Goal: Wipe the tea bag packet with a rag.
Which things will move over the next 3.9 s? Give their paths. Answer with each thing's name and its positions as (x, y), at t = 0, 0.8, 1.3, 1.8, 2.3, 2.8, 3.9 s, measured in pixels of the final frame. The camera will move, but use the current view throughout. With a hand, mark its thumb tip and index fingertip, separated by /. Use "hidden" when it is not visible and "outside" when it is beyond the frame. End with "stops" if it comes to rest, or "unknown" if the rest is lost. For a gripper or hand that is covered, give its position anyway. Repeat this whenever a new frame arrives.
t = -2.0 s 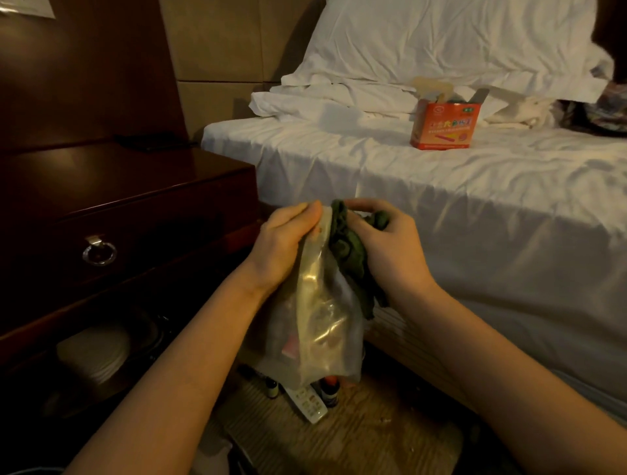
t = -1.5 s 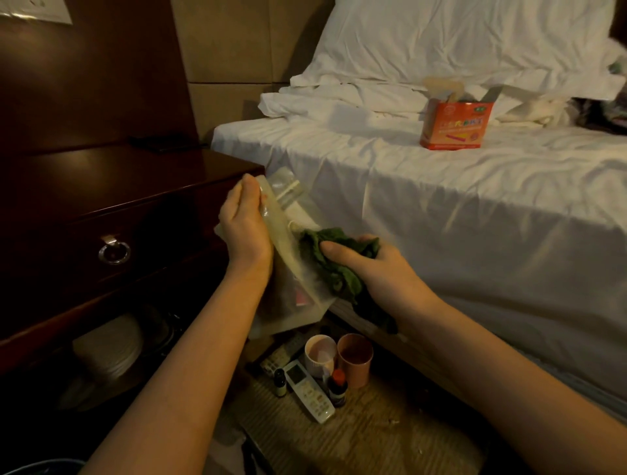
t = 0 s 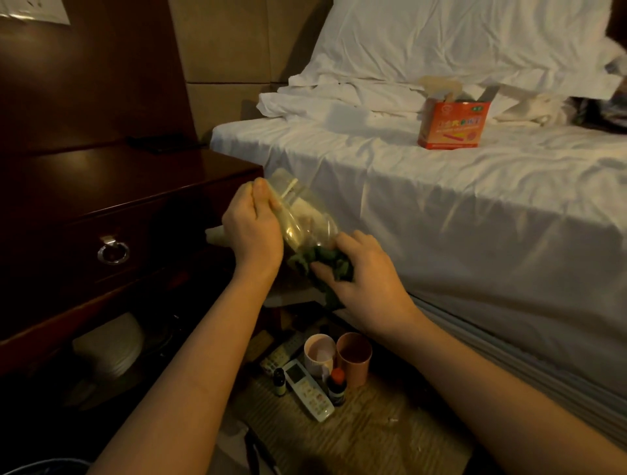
translucent tea bag packet: (292, 235) (303, 246) (326, 271) (328, 289) (319, 269) (329, 246) (330, 294)
dark green rag: (325, 268) (381, 282) (419, 234) (346, 209) (336, 206) (402, 223) (323, 214)
left hand: (252, 179)/(270, 204) (275, 174)/(280, 185) (305, 214)/(320, 225) (330, 205)/(343, 214) (313, 197)/(343, 202) (290, 179)/(323, 197) (303, 203)/(332, 207)
right hand: (311, 260)/(322, 252) (363, 260)/(362, 267) (430, 203)/(446, 208) (336, 206)/(342, 193) (322, 218)/(328, 210) (400, 222)/(403, 218) (312, 213)/(309, 205)

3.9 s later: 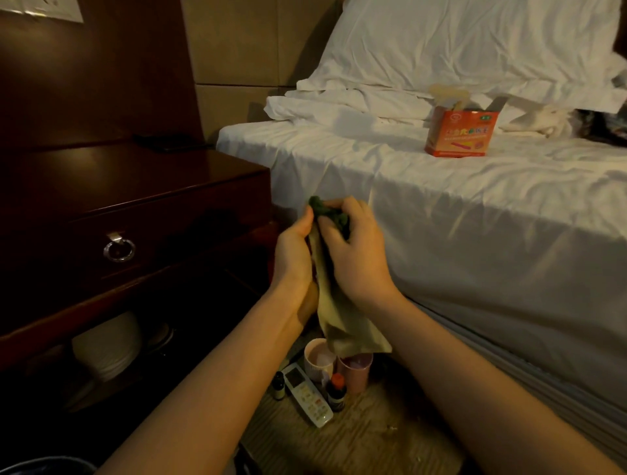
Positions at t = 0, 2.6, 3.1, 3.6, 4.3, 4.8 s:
translucent tea bag packet: (335, 299) (269, 223) (303, 269) (328, 253) (342, 276) (359, 324)
dark green rag: (331, 217) (331, 294) (330, 290) (361, 285) (401, 251) (368, 216)
left hand: (311, 206)/(340, 212) (196, 216)/(226, 205) (255, 180)/(298, 210) (311, 196)/(331, 203) (334, 211)/(345, 217) (369, 244)/(379, 256)
right hand: (320, 216)/(317, 209) (308, 288)/(315, 286) (317, 254)/(320, 265) (352, 227)/(350, 243) (399, 209)/(406, 218) (366, 216)/(361, 202)

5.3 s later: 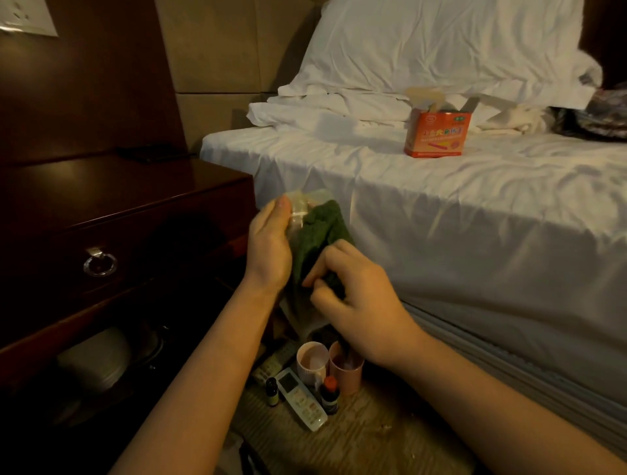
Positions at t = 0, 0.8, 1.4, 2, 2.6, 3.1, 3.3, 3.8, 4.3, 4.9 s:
translucent tea bag packet: (299, 255) (280, 265) (283, 256) (326, 239) (321, 267) (305, 225) (300, 226) (297, 242) (332, 286) (308, 243)
dark green rag: (319, 240) (302, 260) (378, 323) (359, 309) (341, 234) (322, 248) (322, 252) (328, 261) (320, 260) (361, 290)
left hand: (283, 197)/(307, 202) (255, 199)/(272, 211) (231, 193)/(246, 197) (327, 225)/(323, 246) (325, 212)/(324, 249) (287, 207)/(310, 229) (285, 209)/(304, 230) (293, 208)/(304, 221) (300, 230)/(316, 231) (288, 228)/(305, 222)
right hand: (311, 282)/(305, 284) (301, 302)/(310, 308) (370, 253)/(359, 289) (352, 238)/(355, 262) (331, 255)/(332, 241) (306, 281)/(300, 275) (306, 301)/(298, 296) (351, 228)/(349, 223) (353, 197)/(350, 206) (367, 248)/(369, 267)

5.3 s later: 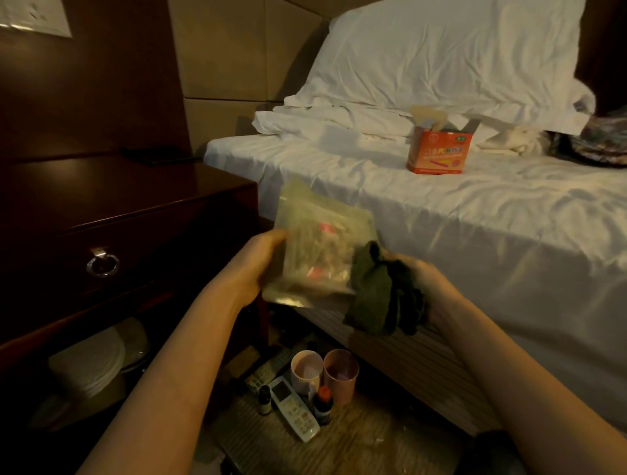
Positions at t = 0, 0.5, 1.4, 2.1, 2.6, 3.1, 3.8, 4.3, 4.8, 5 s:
translucent tea bag packet: (321, 247) (343, 252) (337, 261) (329, 239) (329, 227) (339, 268) (308, 247) (315, 253) (299, 272) (259, 243)
dark green rag: (384, 294) (382, 285) (372, 254) (360, 293) (300, 311) (322, 268) (333, 260) (323, 284) (356, 273) (353, 310)
left hand: (297, 231)/(315, 242) (303, 218)/(315, 221) (297, 217)/(318, 232) (323, 211)/(291, 209) (335, 221)/(355, 252) (316, 241)/(342, 247) (270, 211)/(320, 220) (291, 210)/(329, 229) (267, 216)/(308, 237) (220, 203)/(268, 220)
right hand: (374, 253)/(367, 262) (397, 237)/(409, 239) (397, 204)/(403, 211) (363, 235)/(366, 253) (319, 234)/(321, 234) (345, 194)/(361, 168) (334, 217)/(356, 203) (330, 215)/(345, 200) (344, 228)/(342, 231) (341, 267)/(339, 255)

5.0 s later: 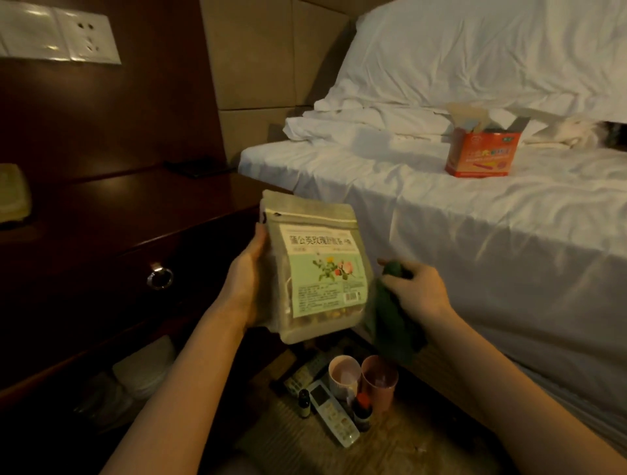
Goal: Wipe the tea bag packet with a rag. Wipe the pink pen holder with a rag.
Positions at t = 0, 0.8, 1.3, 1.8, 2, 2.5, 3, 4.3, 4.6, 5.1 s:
translucent tea bag packet: (315, 268) (61, 119) (52, 138) (47, 140) (39, 139) (33, 138) (33, 138) hidden hidden hidden
dark green rag: (394, 318) (196, 197) (141, 186) (126, 187) (116, 190) (117, 192) (190, 227) (400, 412) (433, 437) (384, 410)
pink perforated pen holder: (379, 383) (379, 383) (379, 383) (379, 383) (379, 383) (379, 383) (379, 383) (379, 383) (398, 405) (369, 445)
left hand: (263, 219)/(309, 232) (42, 115)/(69, 124) (21, 185)/outside (22, 205)/(17, 179) (15, 197)/(25, 177) (16, 198)/(17, 180) (121, 186)/(124, 167) (344, 389)/(343, 380) (397, 415)/(378, 382) (376, 411)/(366, 398)
right hand: (380, 275)/(377, 263) (153, 167)/(175, 157) (108, 173)/(124, 166) (100, 169)/(121, 166) (83, 180)/(113, 172) (85, 170)/(118, 154) (159, 212)/(175, 205) (390, 386)/(395, 377) (407, 404)/(404, 396) (367, 410)/(383, 375)

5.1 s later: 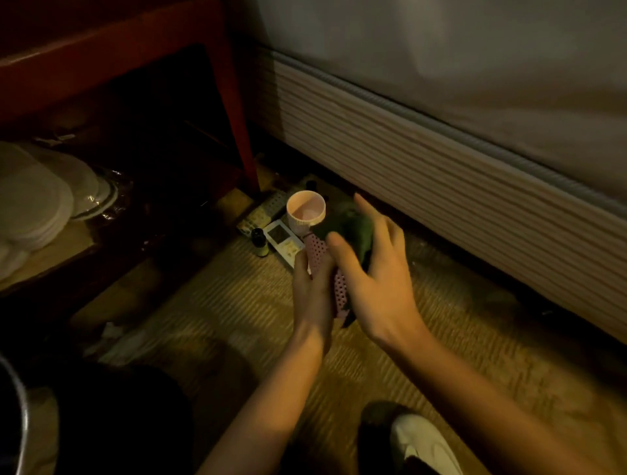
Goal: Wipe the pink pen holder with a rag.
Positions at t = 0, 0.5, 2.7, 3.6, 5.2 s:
dark green rag: (351, 235) (371, 277) (376, 263) (388, 258) (348, 321)
pink perforated pen holder: (330, 276) (335, 298) (338, 293) (343, 285) (319, 261)
left hand: (339, 236)/(329, 229) (318, 271)/(336, 257) (286, 249)/(317, 257) (325, 246)/(337, 250) (337, 270)/(301, 237)
right hand: (326, 235)/(352, 193) (358, 237)/(334, 259) (366, 250)/(356, 250) (373, 241)/(363, 243) (372, 252)/(326, 258)

